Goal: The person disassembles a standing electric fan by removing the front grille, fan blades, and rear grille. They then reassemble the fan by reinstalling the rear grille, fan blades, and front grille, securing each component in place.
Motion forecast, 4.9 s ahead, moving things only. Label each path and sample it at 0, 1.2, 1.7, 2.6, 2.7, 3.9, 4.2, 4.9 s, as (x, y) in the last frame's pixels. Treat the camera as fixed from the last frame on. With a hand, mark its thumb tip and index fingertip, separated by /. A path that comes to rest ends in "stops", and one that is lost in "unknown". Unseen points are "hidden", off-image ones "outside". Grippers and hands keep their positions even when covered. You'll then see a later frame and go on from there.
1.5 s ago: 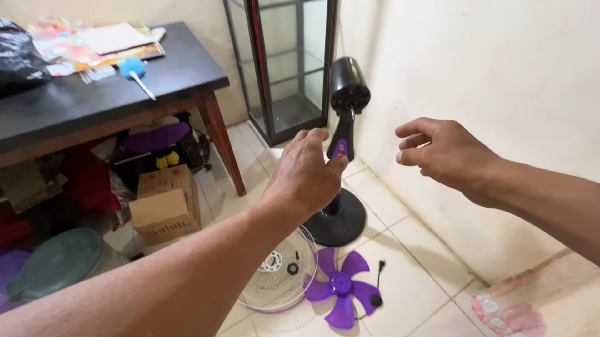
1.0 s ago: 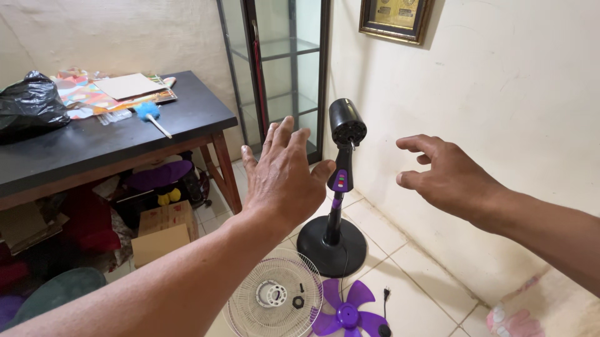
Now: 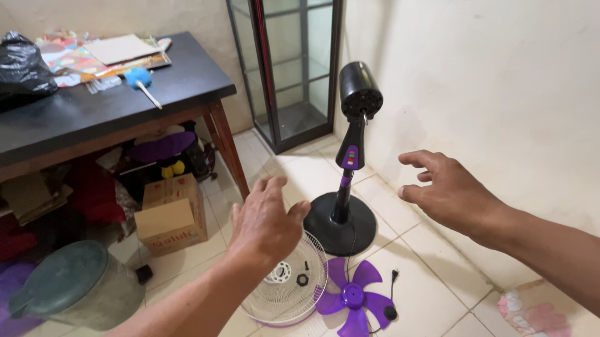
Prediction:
white wire rear grille: (280, 272) (279, 244) (264, 243) (271, 202) (275, 189) (269, 73) (256, 68) (260, 69)
black ring lock nut: (302, 280) (299, 247) (281, 244) (301, 216) (307, 208) (302, 106) (289, 100) (291, 101)
small black oscillation knob pin: (306, 266) (302, 235) (284, 232) hidden hidden (370, 42) (359, 55) (352, 66)
left hand: (305, 205)/(281, 180) (283, 279)/(287, 286) (269, 275)/(275, 281) (280, 260)/(264, 253) (283, 254)/(264, 249) (272, 149)/(247, 149) (258, 134)/(238, 136) (256, 126)/(238, 128)
right hand: (397, 190)/(402, 161) (318, 250)/(316, 241) (318, 247)/(317, 239) (302, 224)/(299, 202) (310, 217)/(309, 198) (380, 40)/(375, 44) (369, 52)/(366, 57) (359, 59)/(359, 65)

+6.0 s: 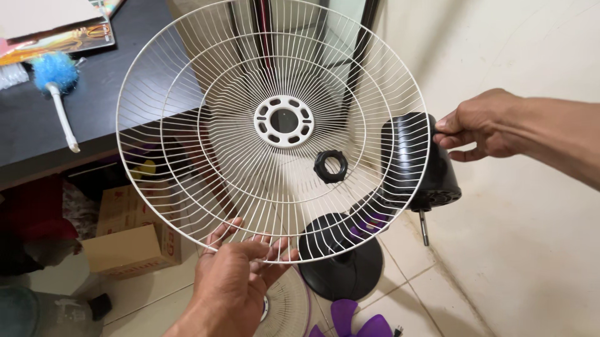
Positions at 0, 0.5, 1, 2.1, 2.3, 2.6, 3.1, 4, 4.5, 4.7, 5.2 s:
white wire rear grille: (283, 121) (281, 123) (283, 104) (568, 260) (518, 252) (533, 232) (464, 270) (428, 242) (429, 233) (434, 235) (433, 228)
black ring lock nut: (330, 166) (329, 168) (335, 157) (582, 333) outside outside outside (461, 322) (456, 315) (453, 309) (425, 241)
small black oscillation knob pin: (435, 130) (433, 129) hidden hidden hidden hidden hidden hidden (447, 144) stops
left hand: (264, 247)/(233, 225) (262, 249)/(234, 226) (263, 245)/(232, 219) outside/(332, 289) outside/(341, 303) (507, 192)/(395, 107) (440, 108)/(421, 123) (379, 169)/(426, 145) (374, 155)/(413, 137) (370, 155)/(405, 140) (360, 157)/(396, 133)
right hand: (437, 122)/(436, 128) (437, 124)/(437, 129) (389, 122)/(393, 96) outside outside outside/(574, 335) outside (477, 308)/(459, 300) (472, 300)/(453, 301) (470, 296)/(451, 295) (437, 229)/(420, 219)

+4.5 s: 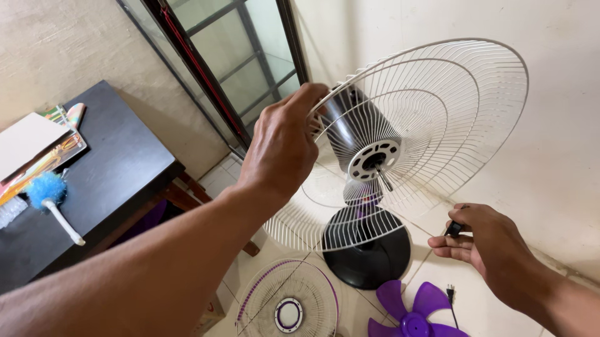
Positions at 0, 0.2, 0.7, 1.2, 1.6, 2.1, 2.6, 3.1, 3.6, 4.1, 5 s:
white wire rear grille: (375, 160) (377, 158) (375, 154) (368, 154) (370, 146) (371, 154) (373, 151) (363, 144) (363, 143) (369, 146) (387, 140)
black ring lock nut: (456, 227) (452, 224) (395, 176) (383, 162) (401, 167) (401, 173) (412, 178) (414, 177) (402, 163) (407, 187) (405, 169)
left hand: (304, 122)/(324, 94) (299, 123)/(318, 98) (295, 128)/(310, 97) (317, 100)/(326, 96) (298, 110)/(318, 92) (300, 117)/(322, 97) (303, 118)/(323, 95) (298, 122)/(327, 74) (298, 119)/(331, 63) (303, 112)/(344, 60) (309, 118)/(342, 58)
right hand: (459, 206)/(451, 218) (457, 205)/(447, 214) (396, 160)/(385, 161) (382, 154)/(370, 149) (402, 156)/(389, 153) (404, 164)/(395, 164) (413, 172)/(409, 168) (410, 175)/(416, 165) (385, 169)/(414, 156) (392, 193)/(415, 181) (391, 177)/(412, 161)

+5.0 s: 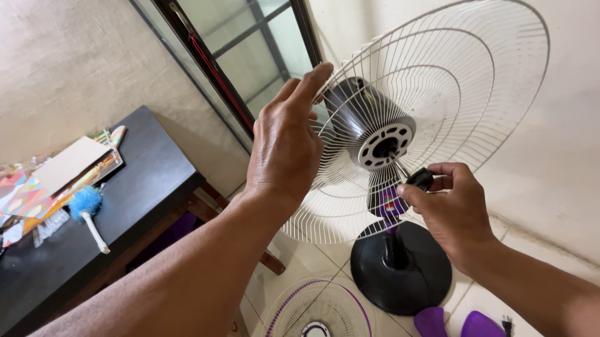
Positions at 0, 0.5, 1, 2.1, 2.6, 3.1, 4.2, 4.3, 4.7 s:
white wire rear grille: (385, 146) (386, 141) (393, 139) stops
black ring lock nut: (419, 181) (412, 171) (396, 142) (392, 144) (398, 146) (391, 140) stops
left hand: (301, 126)/(331, 63) (298, 130)/(328, 63) (302, 125)/(327, 56) (295, 118)/(321, 51) (293, 121)/(320, 52) (295, 120)/(322, 54) (294, 120)/(319, 54) stops
right hand: (402, 189)/(427, 171) (394, 179)/(424, 165) (381, 144)/(405, 145) (390, 137)/(391, 147) (379, 157)/(408, 142) (398, 132)/(387, 140) (400, 140)/(402, 147) (388, 134)/(399, 138) (414, 147)/(412, 156)

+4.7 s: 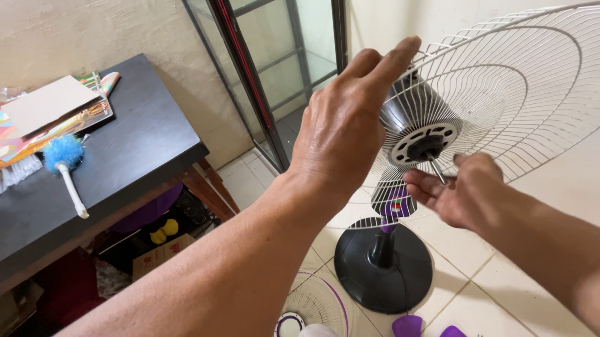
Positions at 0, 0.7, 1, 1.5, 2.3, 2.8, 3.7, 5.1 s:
white wire rear grille: (424, 143) (430, 149) (431, 158) (429, 159) (439, 159) (435, 141) stops
black ring lock nut: (426, 149) (430, 155) (433, 164) (429, 165) (438, 168) (436, 145) stops
purple fan blades: (427, 330) (427, 330) (427, 330) (427, 330) (427, 330) (427, 330) (427, 330) (433, 314)
left hand: (355, 107)/(417, 36) (357, 127)/(383, 82) (360, 154)/(364, 110) (302, 188)/(320, 148) (317, 195)/(328, 157) outside/(361, 294) outside (398, 313)/(403, 312)
right hand: (459, 161)/(449, 168) (448, 149)/(438, 152) (438, 161)/(430, 163) (429, 160)/(430, 161) (449, 164)/(436, 180) outside/(586, 265) outside (452, 311)/(446, 314)

